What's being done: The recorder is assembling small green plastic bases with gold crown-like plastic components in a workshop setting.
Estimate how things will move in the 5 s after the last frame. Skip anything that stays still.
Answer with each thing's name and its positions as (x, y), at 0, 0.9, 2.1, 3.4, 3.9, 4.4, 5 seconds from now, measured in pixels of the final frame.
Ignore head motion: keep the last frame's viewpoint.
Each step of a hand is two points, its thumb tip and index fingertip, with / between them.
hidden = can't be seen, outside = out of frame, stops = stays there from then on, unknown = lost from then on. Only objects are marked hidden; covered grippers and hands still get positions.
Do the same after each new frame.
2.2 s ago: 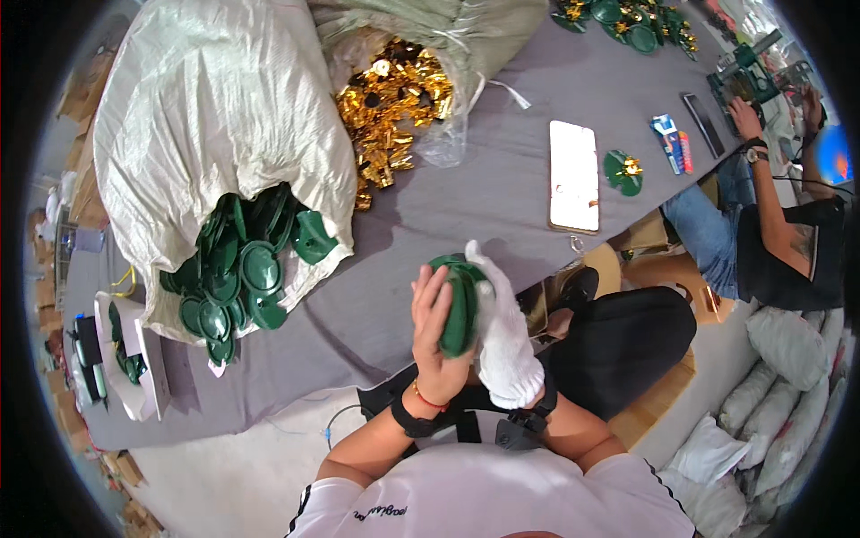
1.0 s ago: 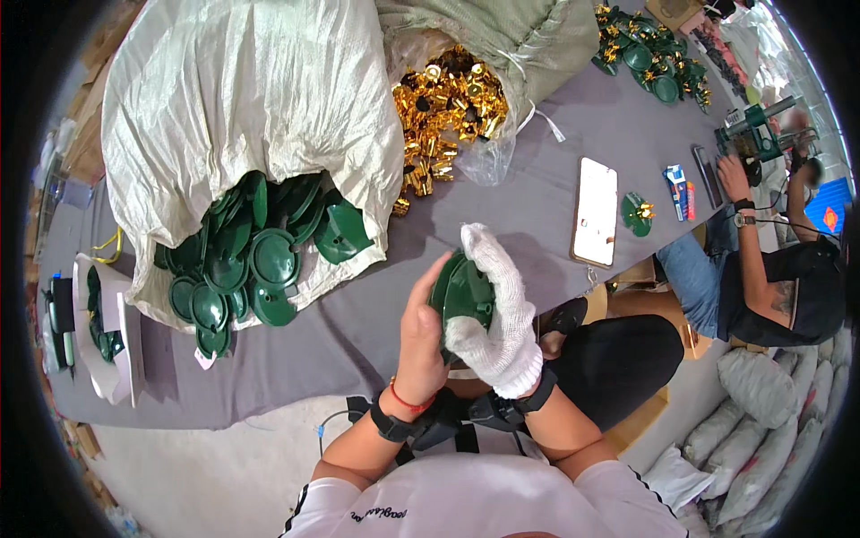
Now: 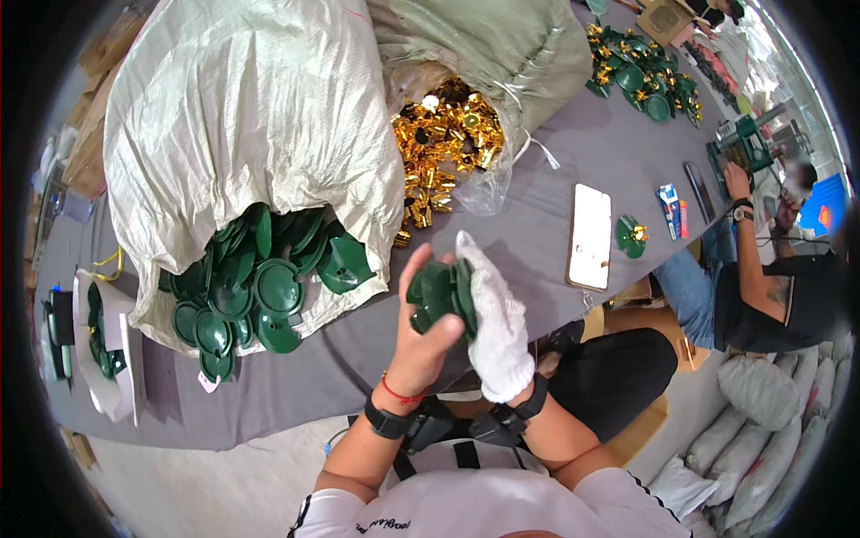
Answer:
stack of green plastic bases: (441, 297) (438, 256) (498, 352) (438, 311) (445, 352) (461, 386) (486, 410)
green plastic base: (465, 297) (473, 210) (264, 300) stops
gold plastic crown: hidden hidden hidden hidden (526, 307) (504, 385) (510, 405)
gold plastic crown: hidden hidden hidden hidden hidden (511, 426) (524, 440)
left hand: (451, 317)/(427, 247) (425, 255)/(451, 238) (473, 373)/(531, 341) (425, 326)/(443, 284) (446, 375)/(442, 328) (486, 424)/(468, 334) (508, 437)/(492, 376)
right hand: (476, 284)/(469, 246) (366, 261)/(440, 126) (381, 133)/(370, 127) (544, 241)/(547, 225) (521, 317)/(526, 293) (504, 394)/(495, 371) (514, 412)/(512, 416)

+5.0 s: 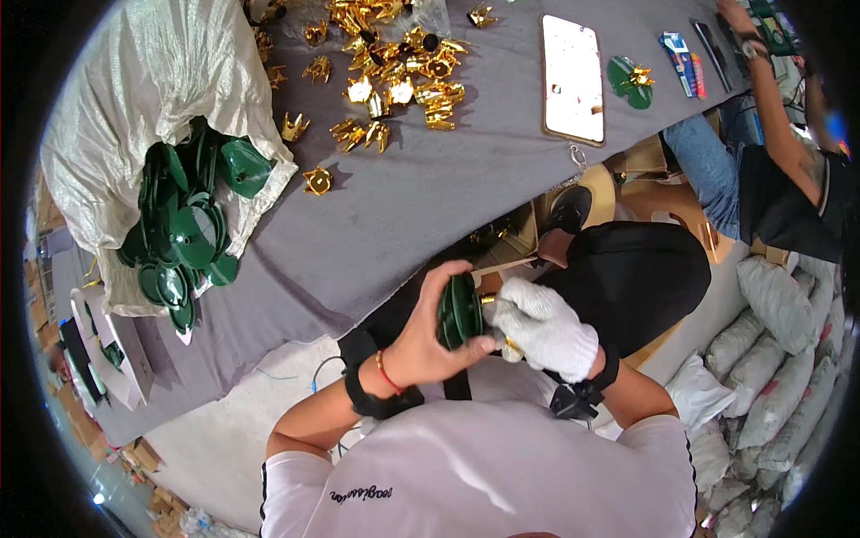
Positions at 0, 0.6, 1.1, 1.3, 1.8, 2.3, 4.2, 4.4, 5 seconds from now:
stack of green plastic bases: (458, 311) (442, 307) (460, 314) (462, 316) (467, 305) (434, 304) (432, 304) (431, 303) (453, 293)
gold plastic crown: (512, 347) (497, 303) (496, 318) (492, 323) (483, 302) hidden hidden hidden hidden
gold plastic crown: hidden hidden hidden hidden hidden hidden (458, 111) (466, 163) (481, 301)
left hand: (490, 345)/(462, 265) (456, 327)/(459, 270) (482, 359)/(491, 283) (483, 353)/(487, 282) (486, 331)/(475, 261) (445, 313)/(461, 270) (410, 269)/(465, 261) (397, 261)/(462, 253) (432, 257)/(473, 257)
right hand: (495, 311)/(495, 315) (506, 312)/(486, 268) (501, 319)/(484, 304) (499, 314)/(478, 291) (492, 298)/(477, 279) (479, 156)/(501, 139) (463, 123)/(470, 112) (473, 183)/(475, 177) (478, 313)/(482, 316)

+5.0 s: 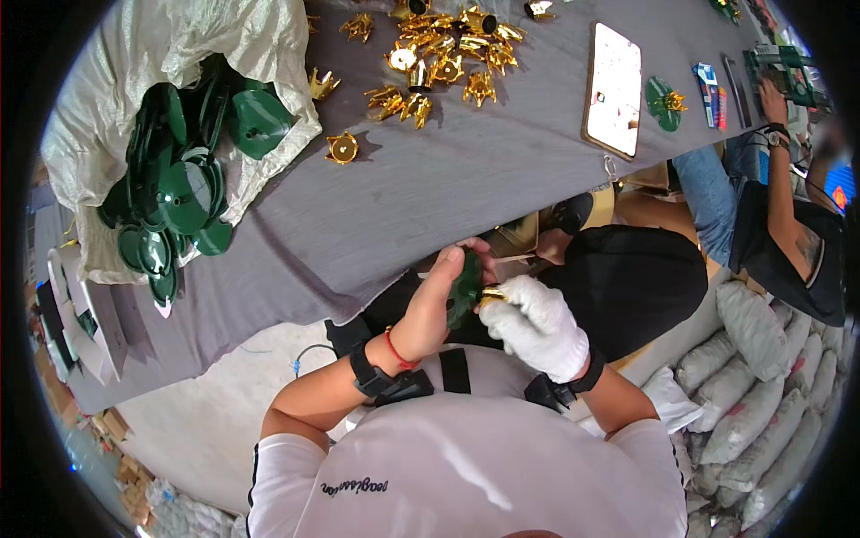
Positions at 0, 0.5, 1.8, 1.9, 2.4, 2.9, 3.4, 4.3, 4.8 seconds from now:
stack of green plastic bases: (465, 285) hidden (475, 277) (486, 290) (486, 304) hidden hidden hidden hidden
gold plastic crown: (492, 296) (473, 260) hidden hidden hidden hidden hidden hidden hidden
left hand: (449, 245)/(488, 249) (462, 241)/(480, 242) (458, 296)/(503, 243) (454, 289)/(520, 251) (488, 334)/(516, 252) (249, 216)/(197, 185) (232, 221)/(202, 191) (190, 234)/(221, 177) (235, 225)/(245, 182)
right hand: (488, 308)/(491, 311) (489, 257)/(504, 259) (486, 319)/(473, 314) (495, 316)/(483, 311) (502, 314)/(499, 310) (503, 243)/(505, 214) (202, 107)/(165, 90) (280, 237)/(260, 197) (321, 226)/(275, 187)

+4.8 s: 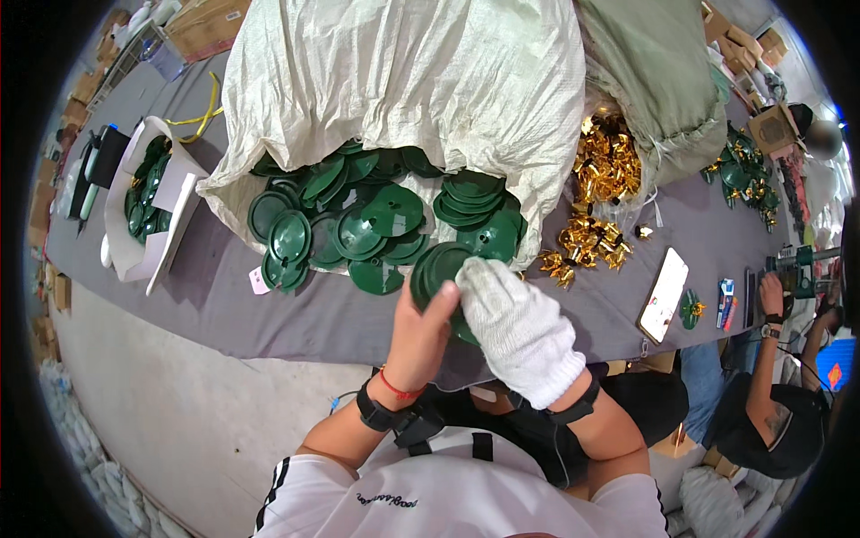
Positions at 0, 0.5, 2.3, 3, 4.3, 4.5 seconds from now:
stack of green plastic bases: (446, 282) (452, 309) (484, 356) (506, 413) stops
gold plastic crown: hidden hidden (561, 267) (532, 427) hidden hidden
left hand: (433, 282)/(447, 257) (399, 294)/(432, 273) (440, 322)/(506, 299) (518, 410)/(534, 383) (517, 385)/(538, 387) (518, 382)/(537, 383)
right hand: (486, 318)/(473, 277) (453, 320)/(463, 269) (557, 283)/(566, 259) (541, 418)/(534, 403) (619, 330)/(621, 326) (632, 260)/(636, 246)

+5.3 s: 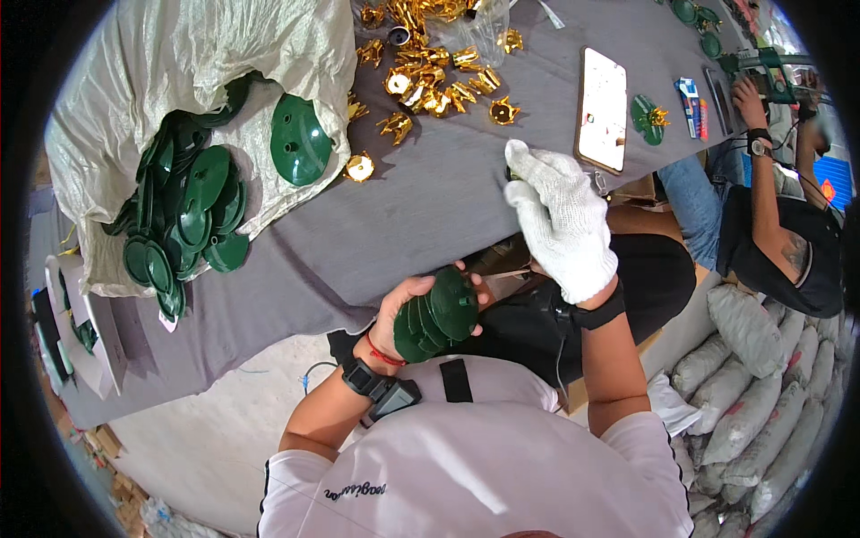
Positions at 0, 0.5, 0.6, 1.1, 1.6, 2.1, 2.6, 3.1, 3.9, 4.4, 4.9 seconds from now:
stack of green plastic bases: (437, 316) (438, 312) (442, 312) (442, 321) (459, 304) (460, 305) (436, 329) (451, 323) (460, 317) (423, 324) (452, 320)
gold plastic crown: (512, 174) (487, 235) (486, 282) (489, 305) hidden hidden hidden hidden hidden hidden hidden
gold plastic crown: (504, 112) (504, 112) (504, 112) (504, 112) (504, 112) (504, 112) (501, 111) (487, 301) hidden hidden hidden
gold plastic crown: (359, 168) (359, 168) (359, 168) (359, 168) (359, 168) (359, 168) (359, 168) (359, 168) (359, 168) (369, 180) (488, 307)
left hand: (425, 279)/(460, 265) (421, 274)/(461, 262) (431, 275)/(469, 264) (442, 281)/(480, 276) (475, 291)/(476, 266) (473, 293)/(469, 259) (438, 286)/(470, 276) (456, 280)/(484, 271) (473, 279)/(495, 264) (427, 285)/(457, 291) (466, 271)/(474, 289)
right hand: (525, 187)/(516, 157) (503, 242)/(491, 213) (498, 289)/(489, 266) (504, 310)/(495, 295) (496, 298)/(492, 284) (486, 287)/(482, 275) (491, 127)/(512, 82) (493, 303)/(493, 302) (491, 298)/(496, 300) (391, 200)/(396, 187) (497, 315)/(496, 322)

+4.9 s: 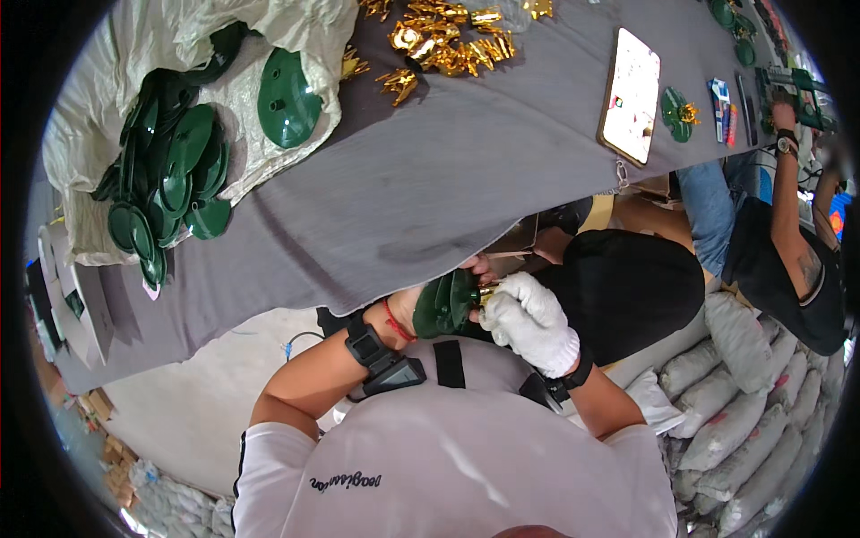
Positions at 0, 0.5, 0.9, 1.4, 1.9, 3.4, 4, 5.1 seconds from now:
stack of green plastic bases: (446, 303) (461, 295) (433, 291) (446, 298) (447, 298) (467, 296) hidden hidden
gold plastic crown: hidden hidden (508, 44) (487, 288) (480, 298) hidden hidden hidden
small stack of green plastic bases: (288, 98) (288, 98) (288, 98) (288, 98) (288, 98) (288, 98) (288, 98) (232, 84)
green plastic base: (189, 140) (189, 140) (189, 140) (189, 140) (189, 140) (189, 140) (189, 140) (142, 199)
left hand: (466, 251)/(473, 272) (480, 243)/(506, 249) (434, 245)/(470, 245) (458, 243)/(466, 267) (468, 242)/(466, 269) (484, 258)/(510, 262) (473, 307)/(479, 294) (120, 228)/(130, 200)
right hand: (495, 303)/(493, 309) (503, 277)/(503, 272) (518, 59)/(528, 31) (489, 305)/(491, 305) (479, 311)/(483, 301) (492, 312)/(483, 292) (550, 241)/(555, 221) (242, 55)/(248, 23)

